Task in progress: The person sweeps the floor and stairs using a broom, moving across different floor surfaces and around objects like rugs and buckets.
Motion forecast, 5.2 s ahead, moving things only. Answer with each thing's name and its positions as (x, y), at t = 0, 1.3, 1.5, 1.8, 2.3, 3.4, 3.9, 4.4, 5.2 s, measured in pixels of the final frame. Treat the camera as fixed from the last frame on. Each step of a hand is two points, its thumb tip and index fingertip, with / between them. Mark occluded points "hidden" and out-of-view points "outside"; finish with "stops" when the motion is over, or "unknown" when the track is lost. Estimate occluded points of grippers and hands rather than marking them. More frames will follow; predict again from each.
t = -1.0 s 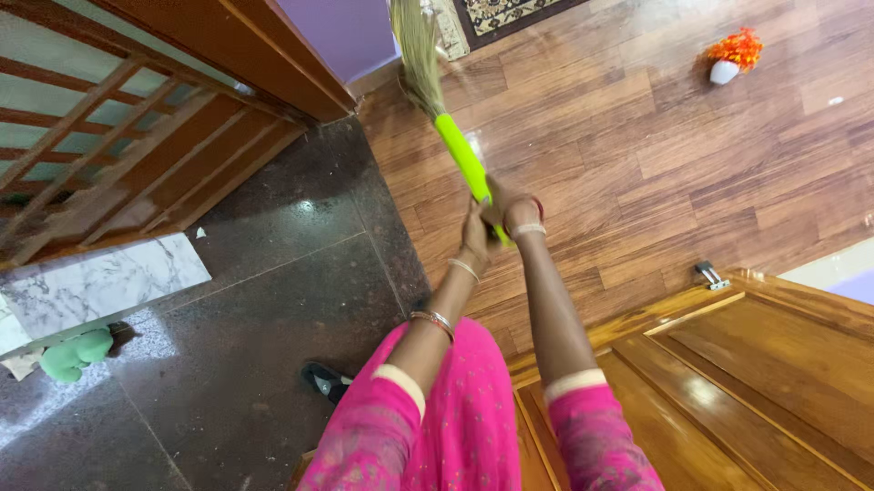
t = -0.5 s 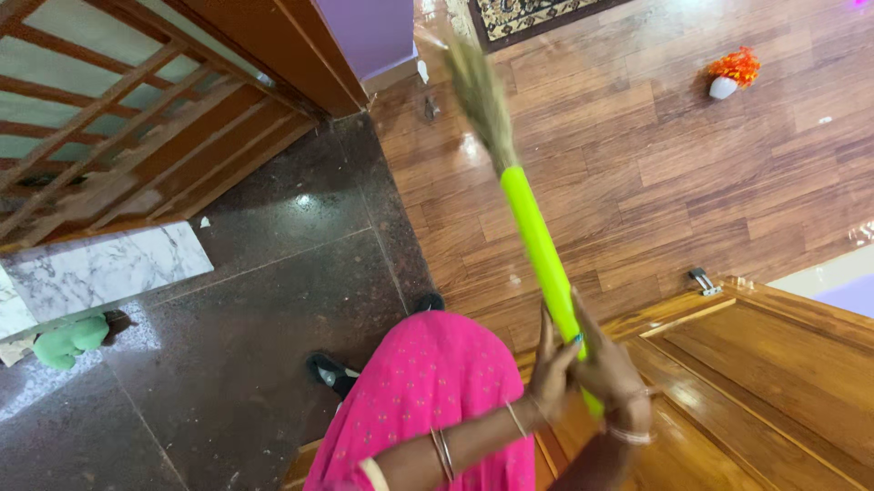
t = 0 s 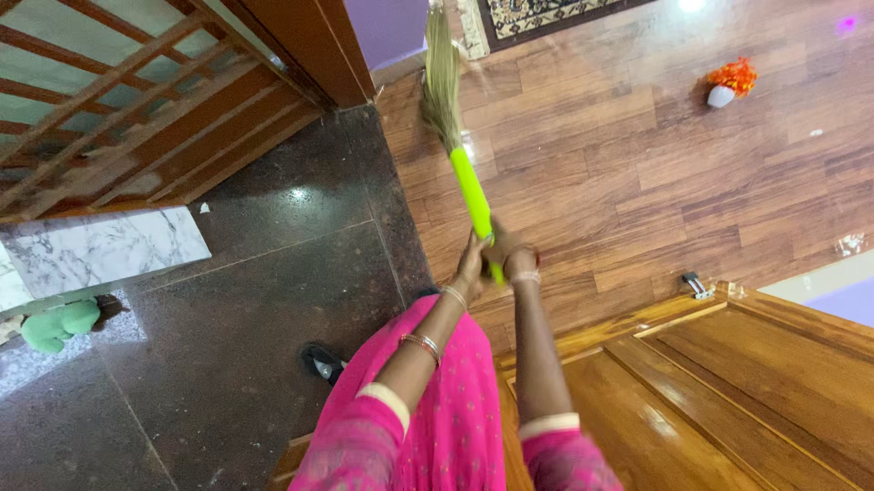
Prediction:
grass broom with neon green handle: (459, 158) (336, 273) (363, 253) (312, 286) (316, 284) (439, 244) (515, 268) (529, 223) (687, 237)
left hand: (489, 238)/(483, 222) (419, 356)/(395, 338) (423, 350)/(404, 325) (363, 353)/(352, 331) (382, 365)/(363, 348) (442, 333)/(432, 310) (503, 367)/(489, 332) (515, 299)/(513, 283) (635, 314)/(637, 289)
right hand: (487, 245)/(492, 216) (421, 364)/(411, 323) (428, 358)/(424, 316) (365, 361)/(364, 325) (385, 371)/(378, 331) (433, 341)/(445, 309) (486, 362)/(496, 339) (501, 304)/(510, 277) (621, 303)/(636, 285)

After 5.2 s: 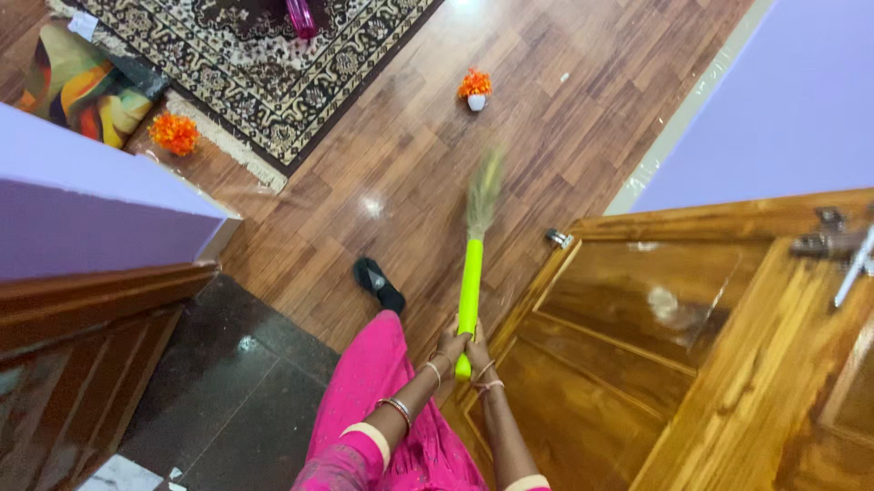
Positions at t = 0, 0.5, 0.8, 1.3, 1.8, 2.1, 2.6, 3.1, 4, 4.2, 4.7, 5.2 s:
grass broom with neon green handle: (474, 251) (395, 157) (440, 124) (398, 161) (513, 98) (606, 107) (558, 77) (603, 70) (480, 77) (459, 111) (391, 198) (341, 280)
left hand: (473, 329)/(468, 306) (431, 239)/(416, 228) (457, 208)/(444, 198) (463, 192)/(447, 190) (553, 165)/(532, 154) (595, 173)/(591, 163) (563, 130)/(551, 128) (593, 129)/(583, 121) (510, 124)/(506, 120) (493, 156)/(485, 151) (443, 235)/(434, 225) (405, 308)/(395, 298)
right hand: (457, 329)/(465, 306) (420, 242)/(425, 215) (450, 210)/(461, 185) (463, 202)/(453, 198) (545, 169)/(545, 144) (586, 172)/(602, 157) (561, 139)/(566, 121) (588, 135)/(599, 118) (507, 134)/(504, 128) (493, 164)/(488, 151) (444, 240)/(433, 219) (413, 310)/(398, 281)

